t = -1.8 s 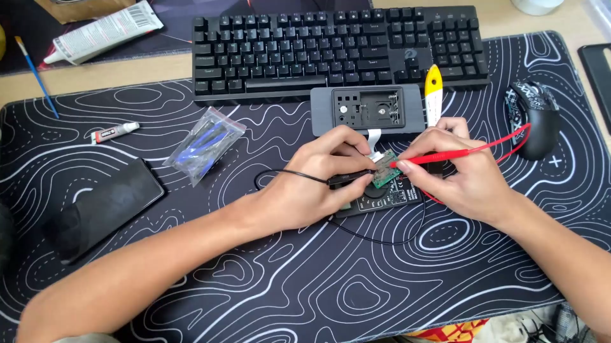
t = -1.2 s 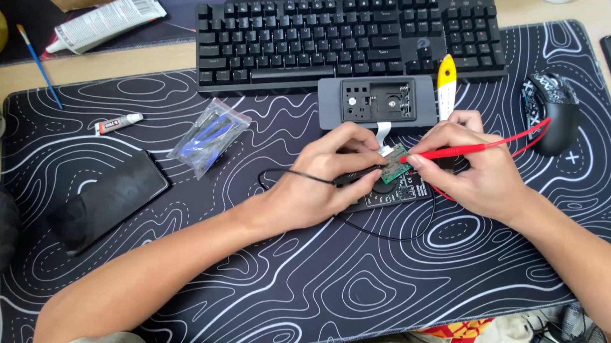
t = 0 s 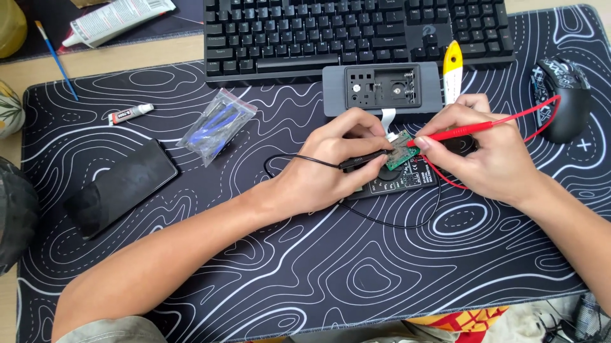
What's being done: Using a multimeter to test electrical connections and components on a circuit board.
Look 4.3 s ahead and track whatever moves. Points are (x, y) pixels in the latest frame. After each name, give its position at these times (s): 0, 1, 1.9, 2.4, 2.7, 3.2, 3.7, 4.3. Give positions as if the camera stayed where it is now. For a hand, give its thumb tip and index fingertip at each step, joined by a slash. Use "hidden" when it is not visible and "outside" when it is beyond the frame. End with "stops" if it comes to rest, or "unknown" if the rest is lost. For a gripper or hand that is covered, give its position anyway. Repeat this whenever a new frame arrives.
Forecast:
red multimeter probe: (453, 133) (454, 128) (453, 130) (453, 131) (453, 131) (452, 133) (448, 42) (469, 68)
right hand: (419, 145)/(422, 139) (421, 141)/(420, 135) (420, 143)/(422, 137) (420, 143)/(423, 137) (420, 143)/(421, 138) (419, 145)/(421, 141) (432, 40)/(421, 36) (446, 65)/(433, 62)

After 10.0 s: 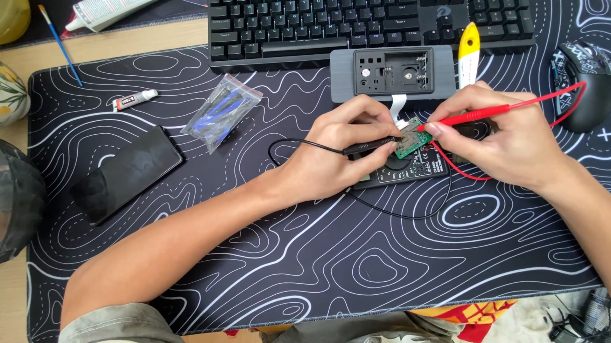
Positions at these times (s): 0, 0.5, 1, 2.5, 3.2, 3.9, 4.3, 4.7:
red multimeter probe: (466, 117) (464, 120) (462, 119) (463, 148) (489, 138) (474, 125) (442, 162) (482, 160)
small green circuit board: (412, 138) (412, 138) (412, 138) (413, 156) (411, 155) (410, 155) (407, 144) (410, 142)
left hand: (393, 144)/(403, 133) (394, 144)/(404, 133) (394, 143)/(405, 132) (399, 152)/(409, 147) (397, 154)/(407, 146) (397, 153)/(406, 146) (393, 142)/(402, 135) (395, 142)/(403, 134)
right hand: (430, 131)/(432, 123) (429, 131)/(432, 125) (428, 128)/(430, 126) (426, 155)/(444, 158) (447, 136)/(440, 124) (427, 144)/(441, 108) (404, 202)/(412, 143) (438, 152)/(417, 144)

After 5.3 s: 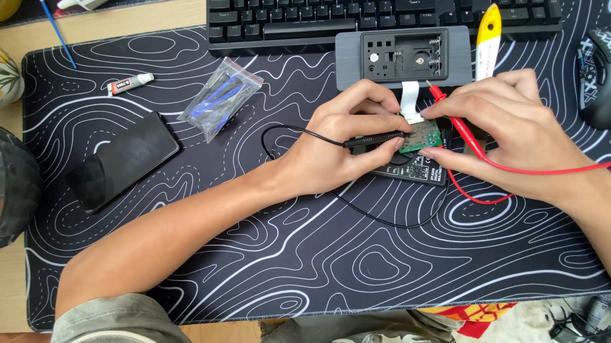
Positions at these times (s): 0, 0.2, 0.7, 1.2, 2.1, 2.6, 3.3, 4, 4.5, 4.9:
red multimeter probe: (458, 124) (458, 125) (459, 121) (479, 123) (486, 131) (483, 134) (484, 139) (485, 137) (468, 142) (476, 133)
black multimeter probe: (373, 139) (369, 141) (368, 143) (368, 143) (373, 146) stops
right hand: (425, 159)/(428, 116) (421, 157)/(433, 117) (421, 163)/(434, 115) (453, 126)/(457, 113) (456, 128)/(458, 121) (440, 133)/(442, 121) (444, 140)/(439, 127) (442, 140)/(436, 129) (427, 142)/(427, 127) (432, 135)/(430, 124)

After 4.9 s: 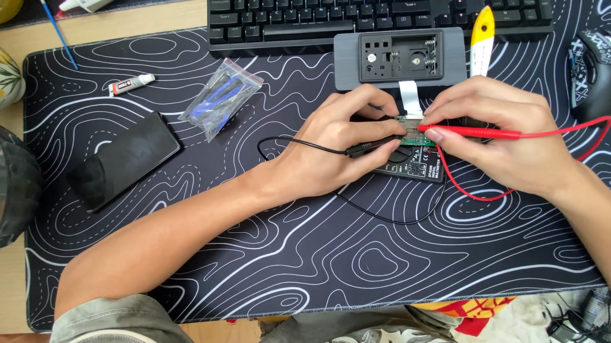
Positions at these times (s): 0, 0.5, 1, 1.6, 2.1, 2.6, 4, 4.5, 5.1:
red multimeter probe: (470, 131) (469, 129) (473, 125) (472, 125) (472, 125) (469, 126) (474, 124) (467, 126) (489, 120)
right hand: (428, 133)/(425, 123) (427, 131)/(423, 121) (430, 130)/(427, 122) (428, 131)/(425, 120) (432, 131)/(425, 120) (427, 132)/(423, 120) (429, 132)/(426, 120) (424, 131)/(419, 120) (445, 134)/(439, 121)

